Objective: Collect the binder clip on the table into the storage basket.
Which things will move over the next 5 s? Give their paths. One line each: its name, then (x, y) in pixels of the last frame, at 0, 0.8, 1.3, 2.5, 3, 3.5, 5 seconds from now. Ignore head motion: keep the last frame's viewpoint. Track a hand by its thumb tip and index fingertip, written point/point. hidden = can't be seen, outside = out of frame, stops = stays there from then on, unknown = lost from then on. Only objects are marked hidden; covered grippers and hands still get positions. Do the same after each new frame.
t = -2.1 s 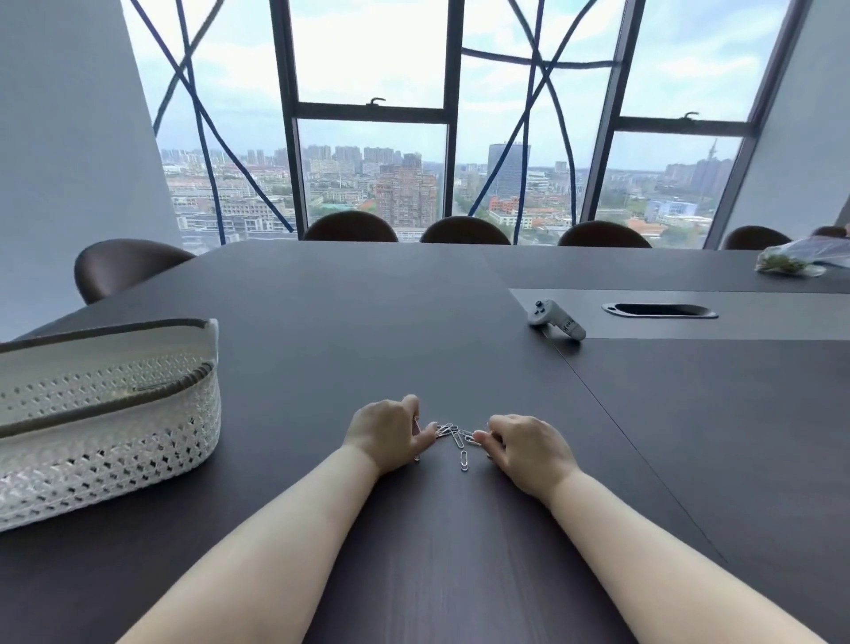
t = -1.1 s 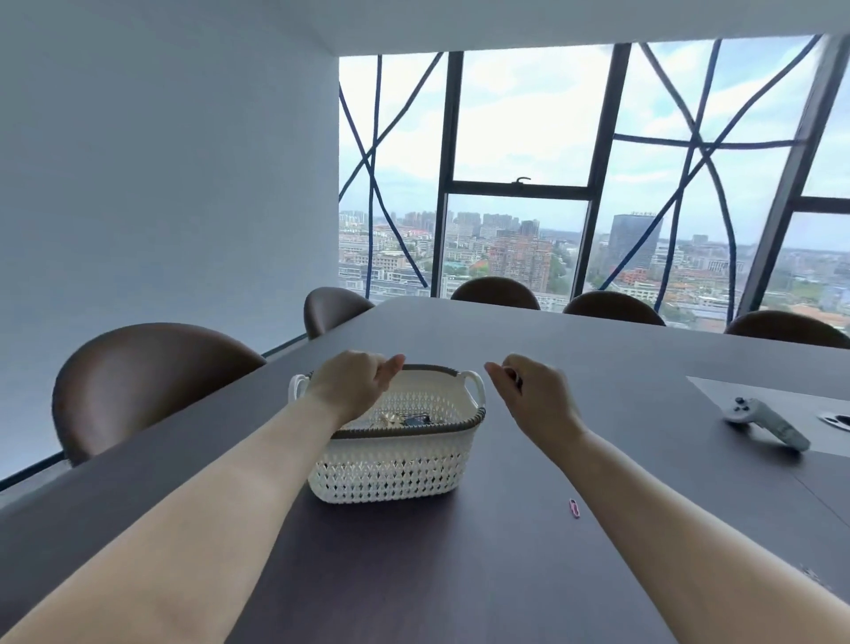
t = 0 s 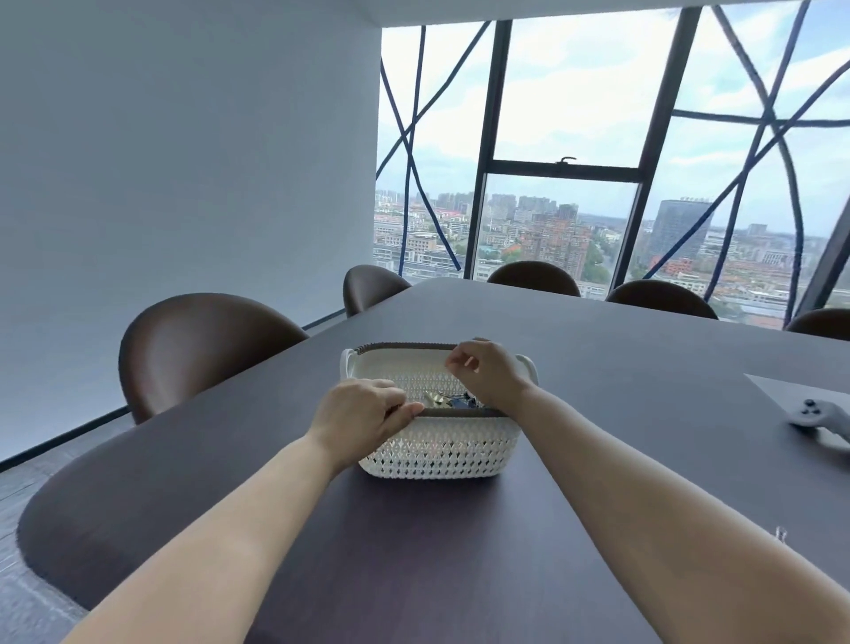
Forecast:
bunch of silvery paper clips: (673, 518) (673, 518) (673, 518) (661, 533) (674, 539) hidden hidden
bunch of dark paper clips: hidden outside outside (845, 582) hidden hidden hidden
left hand: (421, 401)/(386, 419) (547, 445)/(544, 428) (712, 545)/(672, 484) (763, 547)/(728, 528) (767, 550)/(717, 546) (744, 529)/(710, 524) (420, 419)/(384, 419)
right hand: (450, 358)/(448, 363) (682, 483)/(677, 444) (849, 605)/outside (793, 566)/(805, 562) (806, 558)/(824, 570) (810, 564)/outside (470, 376)/(468, 382)

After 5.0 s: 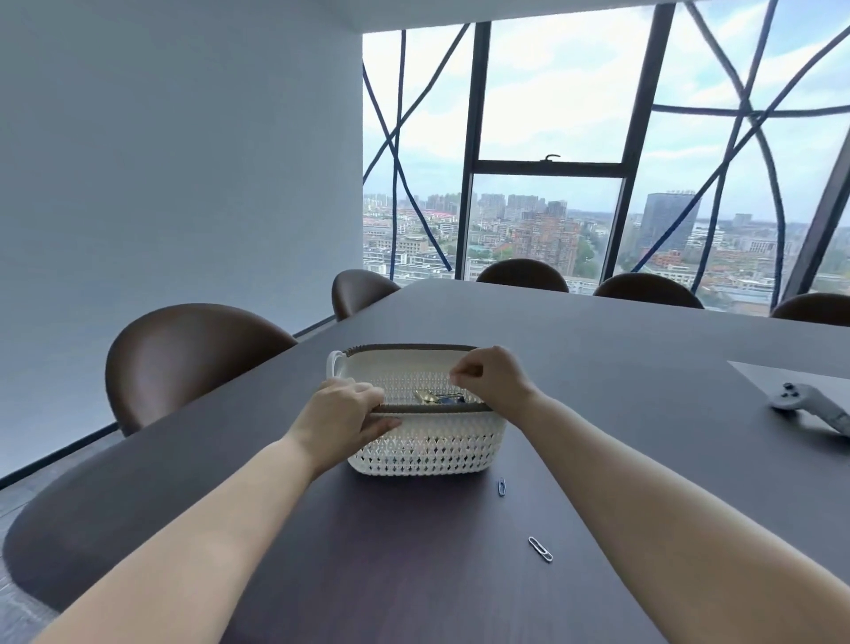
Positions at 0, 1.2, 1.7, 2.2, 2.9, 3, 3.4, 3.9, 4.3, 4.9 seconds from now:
pink and blue paper clips: (502, 489) (502, 489) (502, 489) (759, 584) (765, 575) (762, 566) (751, 556) (737, 532) stops
few metallic paper clips: hidden (843, 603) (779, 566) (801, 581) hidden hidden hidden (849, 602) outside outside
left hand: (403, 419)/(367, 421) (705, 565)/(712, 535) (719, 562)/(701, 542) (750, 583)/(742, 557) (759, 563)/(717, 548) (753, 561)/(712, 546) (744, 547)/(709, 539) (728, 524)/(696, 526) (722, 527)/(692, 527) (723, 535)/(699, 539)
right hand: (453, 375)/(451, 380) outside (801, 571)/(774, 551) (821, 582)/(787, 553) (788, 569)/(818, 581) (785, 565)/(816, 578) (790, 562)/(828, 575) (833, 571)/outside (837, 582)/(845, 592) outside

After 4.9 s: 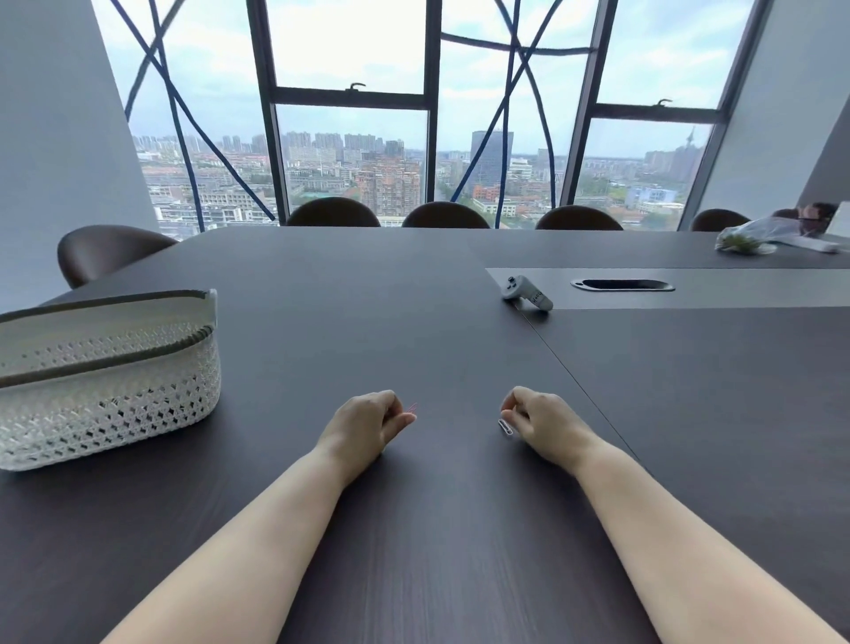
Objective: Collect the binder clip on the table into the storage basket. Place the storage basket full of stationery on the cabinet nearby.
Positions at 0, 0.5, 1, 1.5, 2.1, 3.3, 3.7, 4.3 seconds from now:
white perforated storage basket: (104, 377) (104, 377) (104, 377) (104, 377) (104, 377) (100, 371) (58, 419) outside
pink and blue paper clips: (409, 410) (412, 411) (413, 410) (154, 281) hidden hidden hidden hidden
left hand: (411, 410)/(395, 420) (412, 412)/(394, 421) (413, 411)/(397, 420) (161, 292)/(144, 302) (46, 331)/(63, 334) outside outside unknown
right hand: (505, 410)/(508, 417) (500, 428)/(501, 428) (500, 409)/(504, 414) (249, 296)/(253, 306) (134, 316)/(124, 319) (204, 318)/(214, 286) (172, 349)/(173, 310) outside

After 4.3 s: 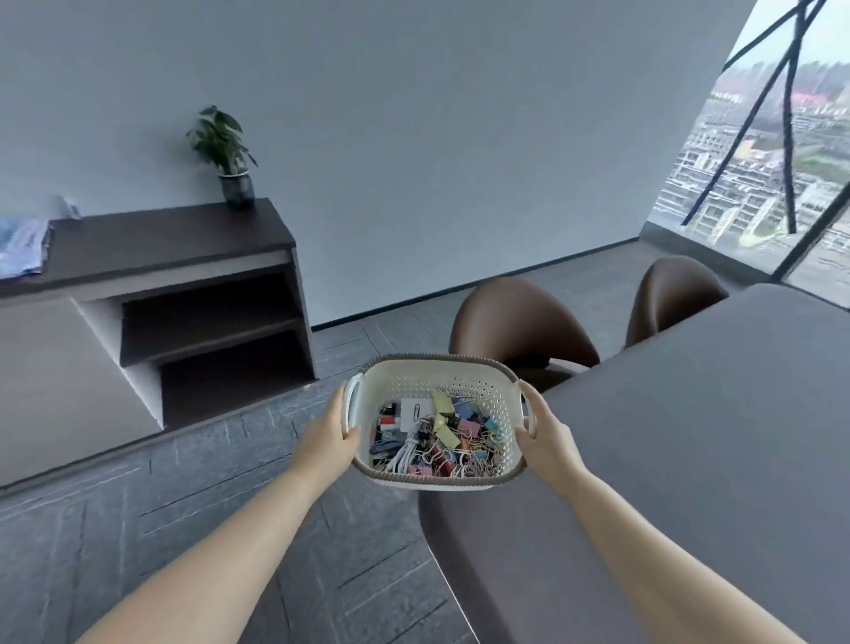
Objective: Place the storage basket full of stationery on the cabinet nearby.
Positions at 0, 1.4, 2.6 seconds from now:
white perforated storage basket: (438, 422) (138, 208) (159, 198)
left hand: (358, 423)/(346, 375) (79, 204)/(61, 178) (113, 189)/(102, 173)
right hand: (519, 425)/(518, 379) (179, 189)/(176, 174) (190, 181)/(191, 170)

